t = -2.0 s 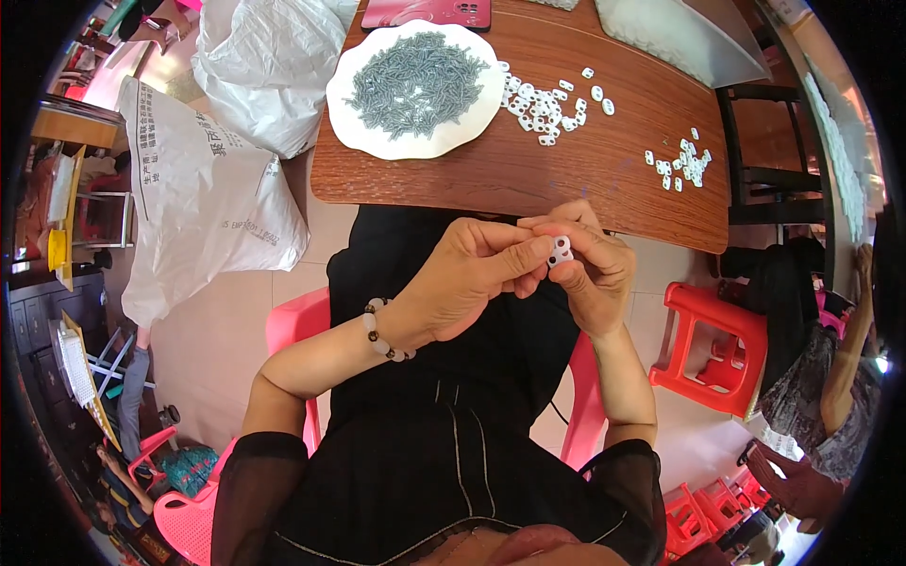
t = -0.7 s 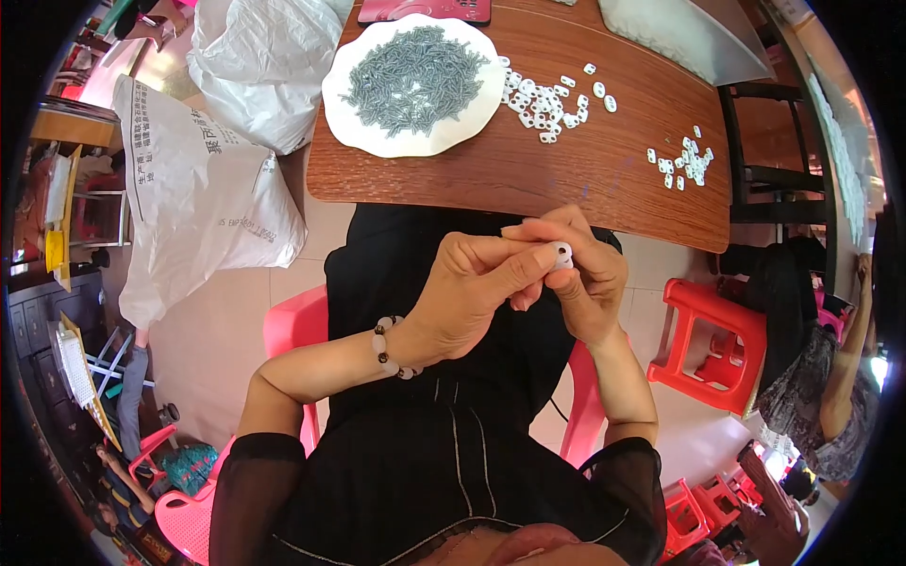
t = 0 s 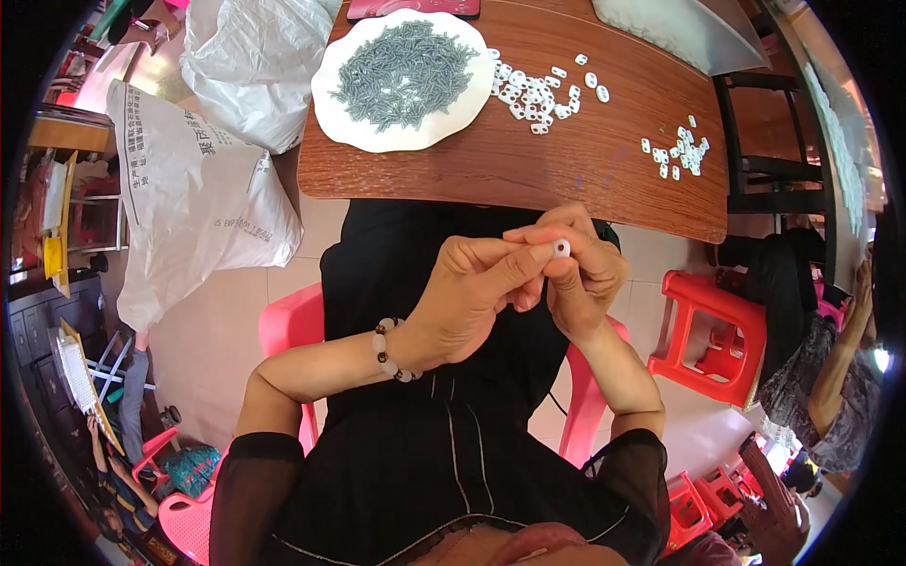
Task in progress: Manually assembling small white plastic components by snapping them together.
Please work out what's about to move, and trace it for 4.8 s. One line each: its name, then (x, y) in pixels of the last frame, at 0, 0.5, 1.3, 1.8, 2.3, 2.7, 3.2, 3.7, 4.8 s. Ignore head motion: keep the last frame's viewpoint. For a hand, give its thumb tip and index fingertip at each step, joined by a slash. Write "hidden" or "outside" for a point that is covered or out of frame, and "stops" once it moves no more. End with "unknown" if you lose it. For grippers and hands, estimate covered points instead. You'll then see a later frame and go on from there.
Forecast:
white plastic cord lock: (561, 249) (545, 222) (549, 219) (550, 221) (539, 217) (501, 165) outside outside hidden
left hand: (535, 249)/(544, 283) (522, 221)/(543, 234) (530, 221)/(546, 240) (532, 225)/(545, 246) (524, 216)/(540, 232) (483, 160)/(497, 172) outside outside (794, 60)/(778, 42)
right hand: (546, 265)/(527, 234) (557, 241)/(517, 192) (553, 239)/(519, 198) (551, 231)/(519, 209) (545, 237)/(513, 195) (553, 237)/(525, 194) (477, 280)/(480, 262) (461, 258)/(458, 252) (491, 224)/(501, 209)

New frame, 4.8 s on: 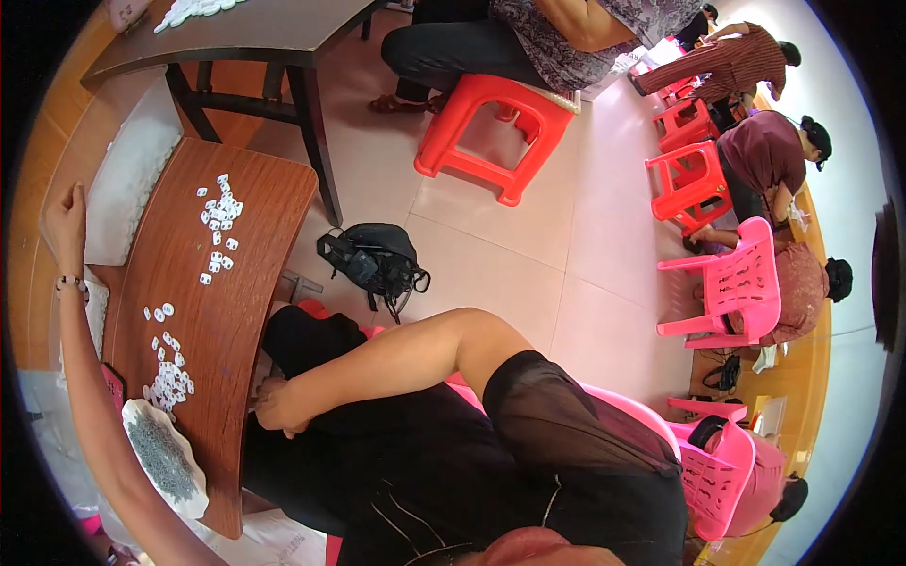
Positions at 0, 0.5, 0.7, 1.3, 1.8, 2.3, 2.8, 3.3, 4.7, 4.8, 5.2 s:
small white two-hole plastic insert: hidden hidden hidden hidden hidden (197, 384) (188, 392) (187, 402) (182, 411) (178, 422) (174, 454)
left hand: (141, 76)/(134, 84) (99, 382)/(95, 375) (132, 465)/(126, 456) (179, 449)/(171, 444) (178, 446)/(177, 447) (172, 454)/(175, 452) (163, 461)/(167, 454) (175, 461)/(165, 445) (161, 461)/(162, 455) stops
right hand: (308, 376)/(298, 362) (309, 430)/(304, 419) (319, 422)/(312, 409) (310, 413)/(304, 400) (232, 410)/(228, 404) (200, 381)/(194, 374) (190, 388)/(186, 381) (193, 403)/(192, 395) (182, 408)/(186, 404) (178, 420)/(182, 416) (174, 453)/(181, 449)

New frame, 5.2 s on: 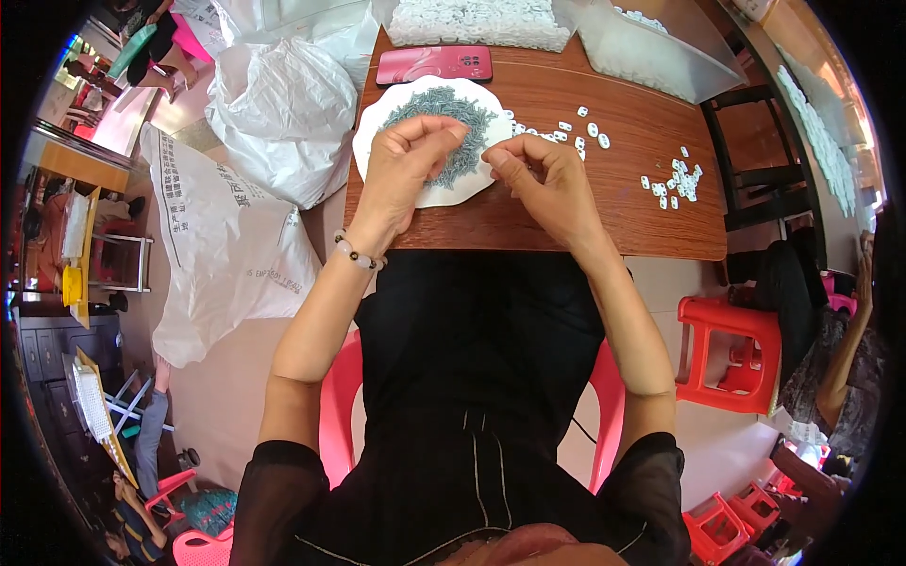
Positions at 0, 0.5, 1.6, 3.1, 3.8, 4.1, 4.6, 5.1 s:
small white two-hole plastic insert: (484, 154) hidden (544, 236) (539, 243) (542, 241) (542, 242) (540, 241) (564, 241)
small metal springs: (469, 130) (520, 212) (537, 233) (535, 241) (536, 238) (537, 240) (535, 239) (554, 233)
left hand: (460, 134)/(466, 131) (511, 217)/(515, 212) (528, 228)/(533, 230) (532, 233)/(531, 238) (524, 229)/(532, 235) (530, 234)/(534, 236) (530, 234)/(534, 238) (597, 147)/(597, 128)
right hand: (494, 156)/(490, 163) (526, 216)/(523, 231) (551, 237)/(541, 242) (546, 243)/(544, 253) (550, 239)/(544, 250) (551, 239)/(546, 252) (550, 239)/(544, 252) (576, 240)/(566, 248)

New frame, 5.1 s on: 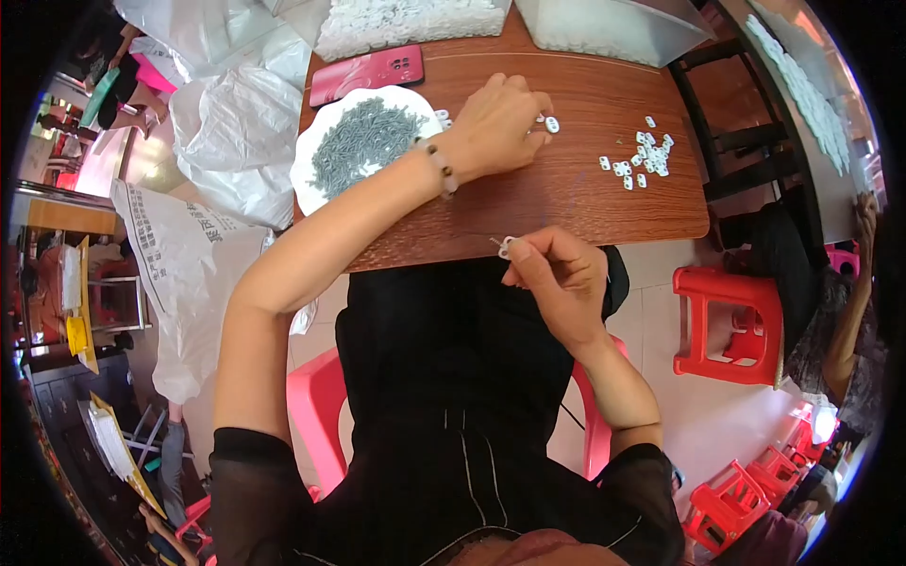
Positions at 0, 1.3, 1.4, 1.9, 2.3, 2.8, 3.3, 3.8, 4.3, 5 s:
white oval plastic housing: (552, 125) (552, 134) (525, 173) (472, 248) (477, 248) (476, 251) (483, 259) (484, 263) (491, 278) (503, 285)
small white two-hole plastic insert: (505, 248) (518, 240) (531, 235) (502, 260) (501, 261) (500, 261) (492, 262) (492, 267) (500, 284) (510, 289)
small metal springs: (494, 241) (507, 232) (520, 227) (490, 256) (490, 255) (490, 256) hidden hidden hidden hidden
left hand: (546, 133)/(544, 112) (549, 136)/(542, 133) (526, 165)/(523, 172) (460, 239)/(472, 245) (463, 237)/(475, 245) (467, 243)/(474, 246) (474, 251)/(483, 252) (465, 256)/(480, 260) (478, 269)/(489, 279) (492, 288)/(508, 296)
right hand: (518, 246)/(510, 254) (526, 240)/(517, 249) (542, 235)/(533, 244) (507, 255)/(511, 271) (508, 254)/(511, 271) (505, 256)/(510, 271) (499, 259)/(501, 271) (493, 272)/(495, 244) (495, 296)/(466, 253) (502, 306)/(481, 264)

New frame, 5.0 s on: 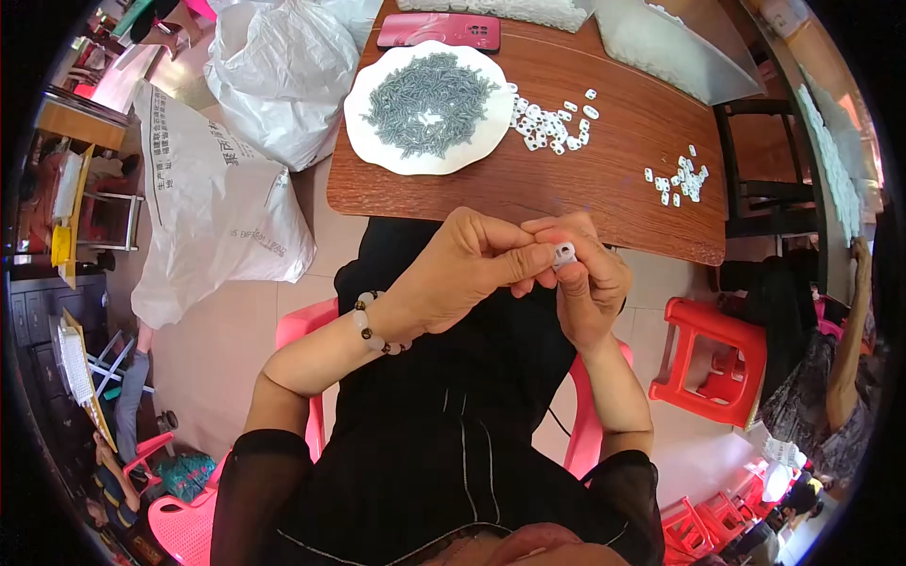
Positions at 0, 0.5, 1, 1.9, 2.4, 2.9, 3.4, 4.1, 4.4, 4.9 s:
white oval plastic housing: (563, 255) (582, 240) (590, 234) (577, 220) (553, 205) outside hidden hidden hidden hidden
small white two-hole plastic insert: (566, 260) (584, 249) (594, 242) (580, 226) (556, 212) hidden hidden hidden hidden hidden
left hand: (551, 255)/(559, 268) (568, 243)/(573, 261) (579, 238)/(587, 250) (564, 219)/(577, 235) (539, 200)/(553, 213) outside (680, 0)/outside (582, 149)/(579, 150) (488, 270)/(494, 270) (499, 273)/(507, 273)
right hand: (561, 274)/(539, 231) (597, 261)/(553, 215) (603, 248)/(559, 217) (597, 229)/(554, 194) (595, 220)/(550, 187) (546, 216)/(521, 219) (517, 227)/(507, 227) (553, 204)/(548, 200) (598, 155)/(592, 156) (589, 147)/(587, 134)

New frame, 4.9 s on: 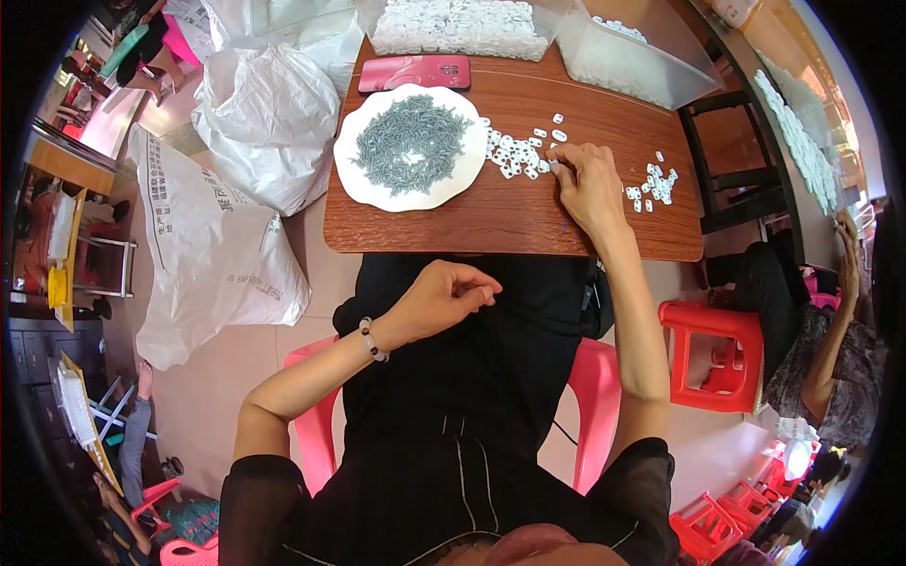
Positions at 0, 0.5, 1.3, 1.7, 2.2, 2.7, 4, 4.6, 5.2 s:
small white two-hole plastic insert: (553, 164) (556, 171) (495, 270) (485, 256) (484, 267) (487, 269) (489, 271) (495, 256) (512, 249)
left hand: (489, 294)/(497, 294) (489, 282)/(493, 284) (487, 271)/(502, 274) (479, 260)/(489, 263) (476, 262)/(485, 274) (482, 268)/(488, 273) (481, 271)/(488, 280) (487, 278)/(496, 281) (404, 175)/(399, 168)
right hand: (560, 168)/(558, 156) (559, 169)/(570, 164) (500, 261)/(495, 263) (491, 263)/(487, 254) (485, 276)/(480, 251) (493, 262)/(495, 262) (494, 272)/(493, 264) (499, 259)/(497, 256) (513, 251)/(520, 256)

